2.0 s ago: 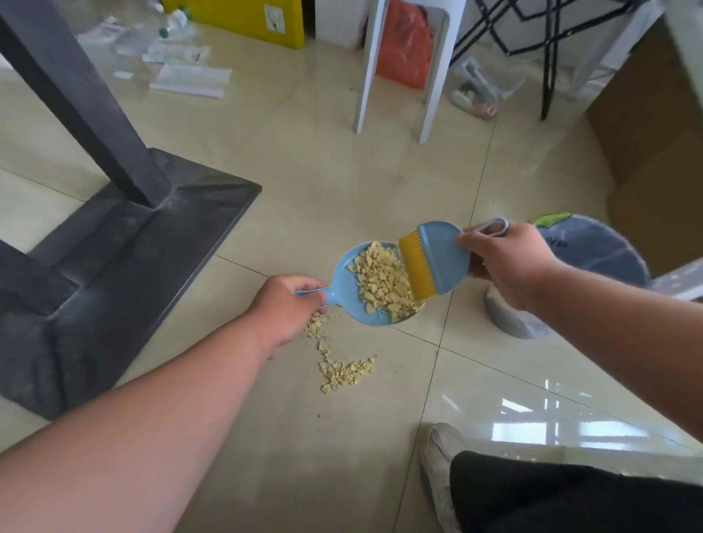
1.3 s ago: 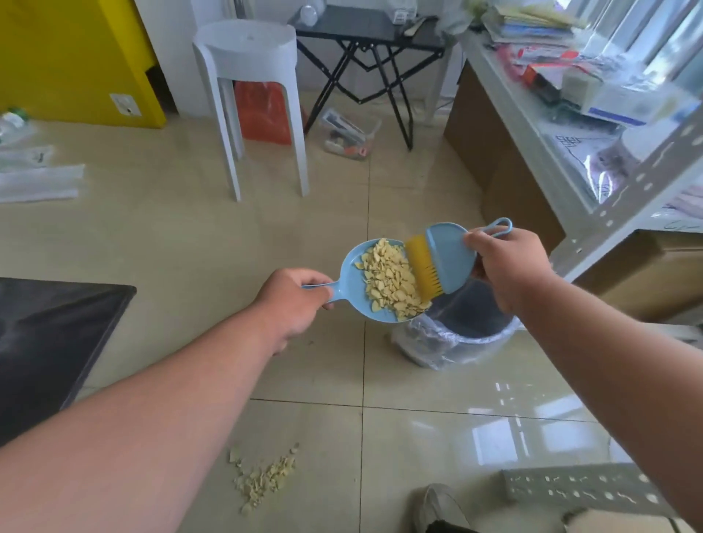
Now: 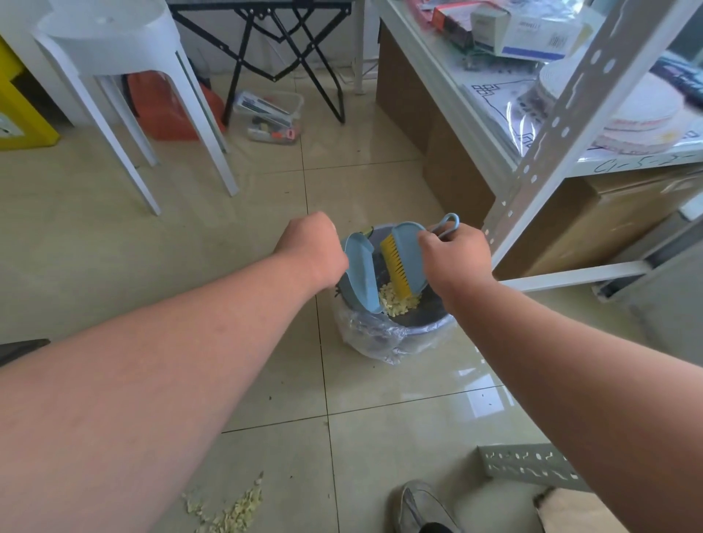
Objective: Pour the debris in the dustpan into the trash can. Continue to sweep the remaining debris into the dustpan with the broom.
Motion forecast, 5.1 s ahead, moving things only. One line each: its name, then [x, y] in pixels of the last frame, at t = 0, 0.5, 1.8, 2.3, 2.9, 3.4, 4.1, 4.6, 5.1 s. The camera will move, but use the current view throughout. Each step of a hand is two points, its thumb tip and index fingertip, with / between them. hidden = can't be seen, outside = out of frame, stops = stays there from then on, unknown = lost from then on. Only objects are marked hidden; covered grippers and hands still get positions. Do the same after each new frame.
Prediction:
small blue dustpan: [361, 274] [361, 266] [96, 448] [93, 485] [223, 395] [261, 367] [283, 365] [291, 367] [285, 378]
small blue hand broom with yellow bristles: [406, 258] [398, 266] [161, 405] [145, 437] [263, 350] [297, 319] [318, 310] [333, 313] [303, 350]
left hand: [331, 255]/[330, 256] [323, 258]/[324, 263] [29, 498]/[39, 486] outside/[46, 532] [185, 425]/[193, 416] [229, 388]/[238, 383] [253, 384]/[262, 382] [263, 384]/[270, 383] [259, 408]/[260, 406]
right hand: [428, 233]/[426, 248] [418, 242]/[415, 254] [171, 378]/[177, 371] [150, 409]/[156, 403] [275, 331]/[272, 333] [309, 307]/[298, 305] [327, 297]/[320, 297] [342, 302]/[339, 308] [311, 336]/[306, 342]

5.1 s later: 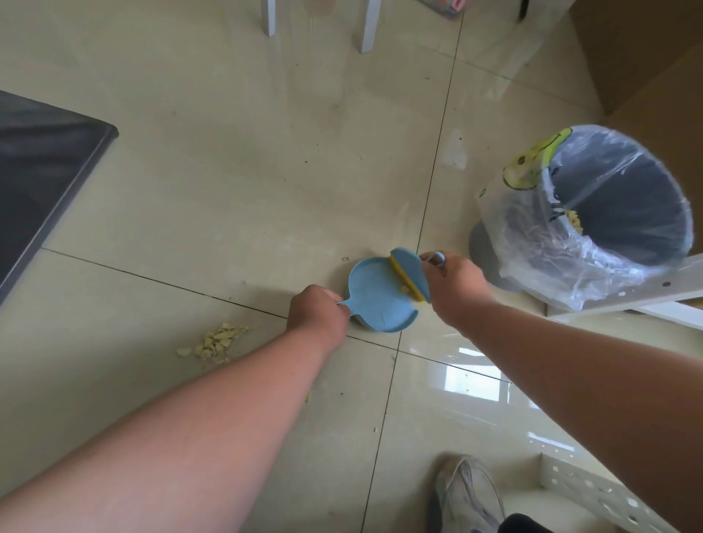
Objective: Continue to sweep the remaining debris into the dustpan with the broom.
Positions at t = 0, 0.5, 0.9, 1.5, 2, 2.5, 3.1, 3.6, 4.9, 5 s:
small blue dustpan: [379, 295] [339, 315] [214, 347] [118, 405] [122, 428] [116, 428] [136, 457] [145, 450] [199, 432] [203, 432]
small blue hand broom with yellow bristles: [411, 274] [378, 277] [286, 295] [215, 311] [192, 366] [170, 342] [200, 397] [208, 347] [325, 357] [328, 363]
left hand: [337, 312]/[342, 311] [288, 335]/[302, 340] [154, 382]/[169, 379] [49, 448]/[60, 452] [52, 467]/[65, 469] [48, 465]/[55, 467] [65, 499]/[77, 499] [71, 484]/[89, 476] [131, 456]/[148, 457] [137, 454]/[152, 453]
right hand: [429, 262]/[417, 266] [406, 257]/[391, 263] [312, 270]/[296, 276] [228, 282]/[218, 301] [209, 344]/[197, 358] [182, 318]/[172, 325] [207, 375]/[207, 373] [224, 333]/[211, 338] [346, 341]/[334, 341] [349, 351]/[339, 349]

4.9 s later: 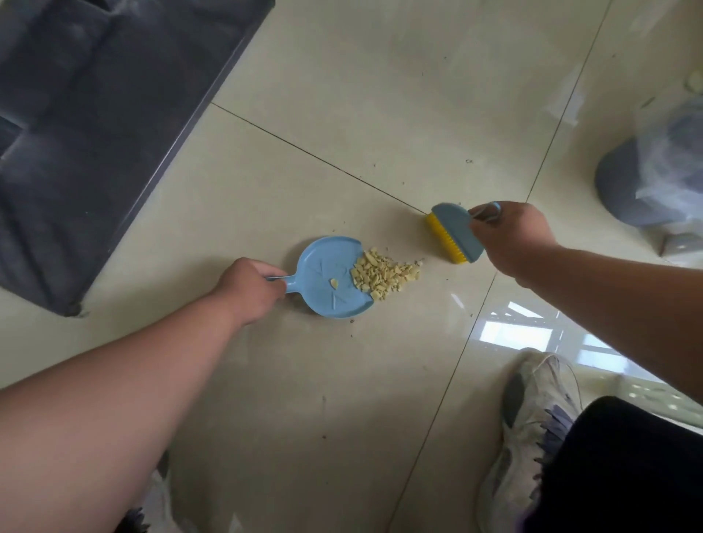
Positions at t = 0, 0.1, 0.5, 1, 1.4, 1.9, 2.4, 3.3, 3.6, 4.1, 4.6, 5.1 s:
small blue dustpan: [332, 277] [334, 278] [327, 279] [325, 286] [329, 286] [328, 285] [282, 284] [281, 305] [291, 298] [297, 294] [296, 294] [302, 298]
small blue hand broom with yellow bristles: [456, 232] [455, 239] [429, 254] [397, 269] [378, 270] [371, 266] [378, 208] [359, 283] [381, 294] [387, 321] [394, 269] [423, 267]
left hand: [280, 282]/[294, 285] [284, 281]/[296, 283] [278, 287]/[286, 292] [274, 297]/[284, 304] [279, 298]/[291, 304] [280, 293]/[289, 296] [241, 295]/[245, 295] [234, 312]/[242, 313] [243, 301]/[252, 303] [248, 298]/[257, 297] [249, 296]/[256, 296] [250, 304]/[263, 307]
right hand: [482, 218]/[467, 220] [481, 229]/[469, 229] [449, 250]/[441, 258] [413, 269]/[416, 283] [397, 263]/[387, 264] [393, 259]/[385, 258] [401, 204]/[385, 202] [381, 272]/[365, 275] [400, 275]/[393, 274] [399, 304]/[390, 305] [414, 250]/[406, 249] [444, 259]/[435, 257]

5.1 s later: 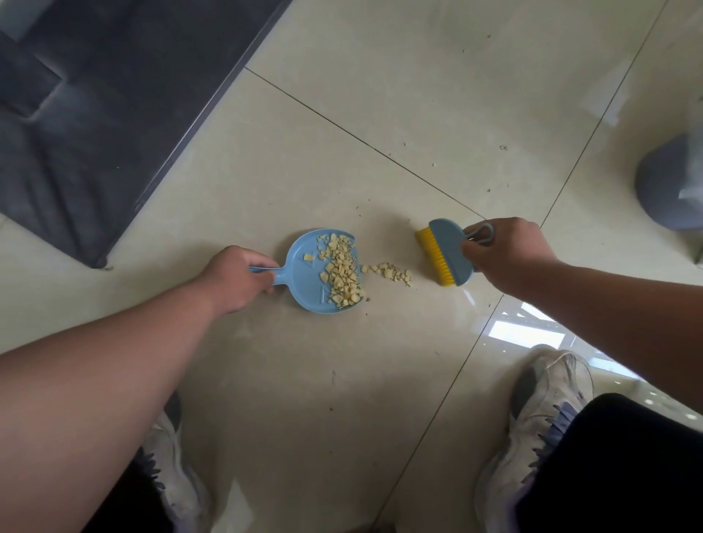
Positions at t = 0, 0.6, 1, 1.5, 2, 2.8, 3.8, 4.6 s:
small blue dustpan: [321, 271] [321, 271] [321, 275] [329, 279] [325, 278] [311, 265] [293, 263] [304, 279]
small blue hand broom with yellow bristles: [447, 251] [450, 249] [411, 272] [375, 267] [387, 256] [349, 257] [359, 240] [329, 269]
left hand: [270, 273]/[282, 277] [270, 274]/[284, 277] [270, 278]/[283, 283] [279, 280]/[293, 285] [275, 281]/[288, 284] [262, 275]/[273, 284] [240, 271]/[256, 271] [252, 287]/[265, 287]
right hand: [469, 244]/[460, 242] [469, 241]/[459, 248] [431, 263]/[420, 268] [393, 259]/[384, 263] [408, 247]/[400, 251] [370, 252]/[362, 264] [385, 247]/[387, 259] [348, 271]/[356, 287]

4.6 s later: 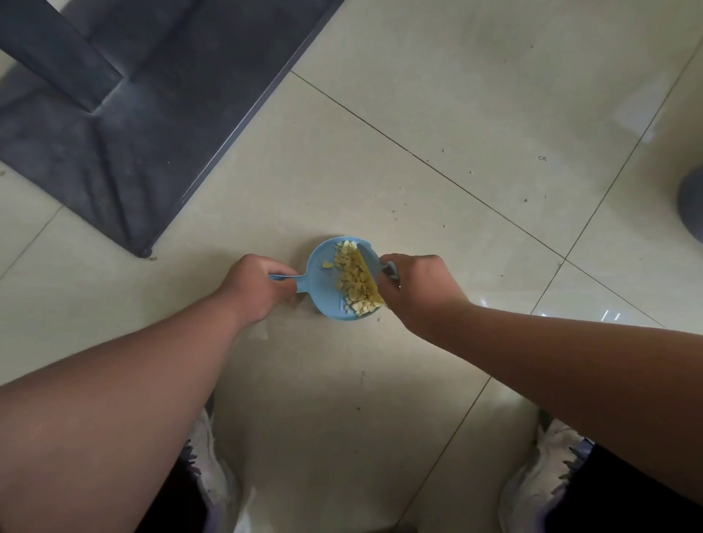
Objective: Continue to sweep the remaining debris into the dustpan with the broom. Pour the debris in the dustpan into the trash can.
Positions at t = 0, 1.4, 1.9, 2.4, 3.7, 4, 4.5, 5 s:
small blue dustpan: [341, 279] [330, 300] [325, 300] [306, 298] [411, 188] [518, 108] outside outside
small blue hand broom with yellow bristles: [370, 270] [382, 291] [376, 297] [411, 277] [498, 173] [652, 85] outside outside
left hand: [290, 284]/[302, 285] [284, 301]/[295, 300] [281, 300]/[293, 299] [261, 298]/[268, 297] [349, 197]/[360, 195] [437, 110]/[451, 107] outside outside
right hand: [390, 273]/[396, 289] [396, 287]/[392, 289] [385, 293]/[387, 300] [425, 274]/[422, 278] [534, 163]/[518, 164] outside/[699, 69] outside outside

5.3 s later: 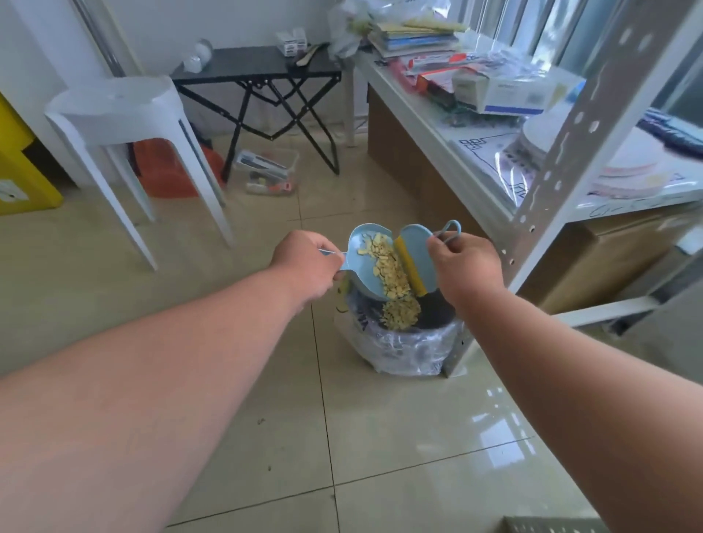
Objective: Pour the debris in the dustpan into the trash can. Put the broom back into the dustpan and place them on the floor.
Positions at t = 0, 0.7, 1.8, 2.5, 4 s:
small blue dustpan: [370, 262] [374, 277] [282, 299] [214, 417] [320, 400]
small blue hand broom with yellow bristles: [416, 258] [406, 272] [331, 285] [227, 401] [317, 405]
left hand: [335, 256]/[341, 261] [348, 258]/[354, 263] [233, 319]/[242, 321] [174, 478]/[185, 461] [314, 459]/[318, 443]
right hand: [435, 235]/[429, 256] [427, 250]/[427, 277] [353, 251]/[347, 269] [239, 383]/[246, 398] [333, 434]/[317, 433]

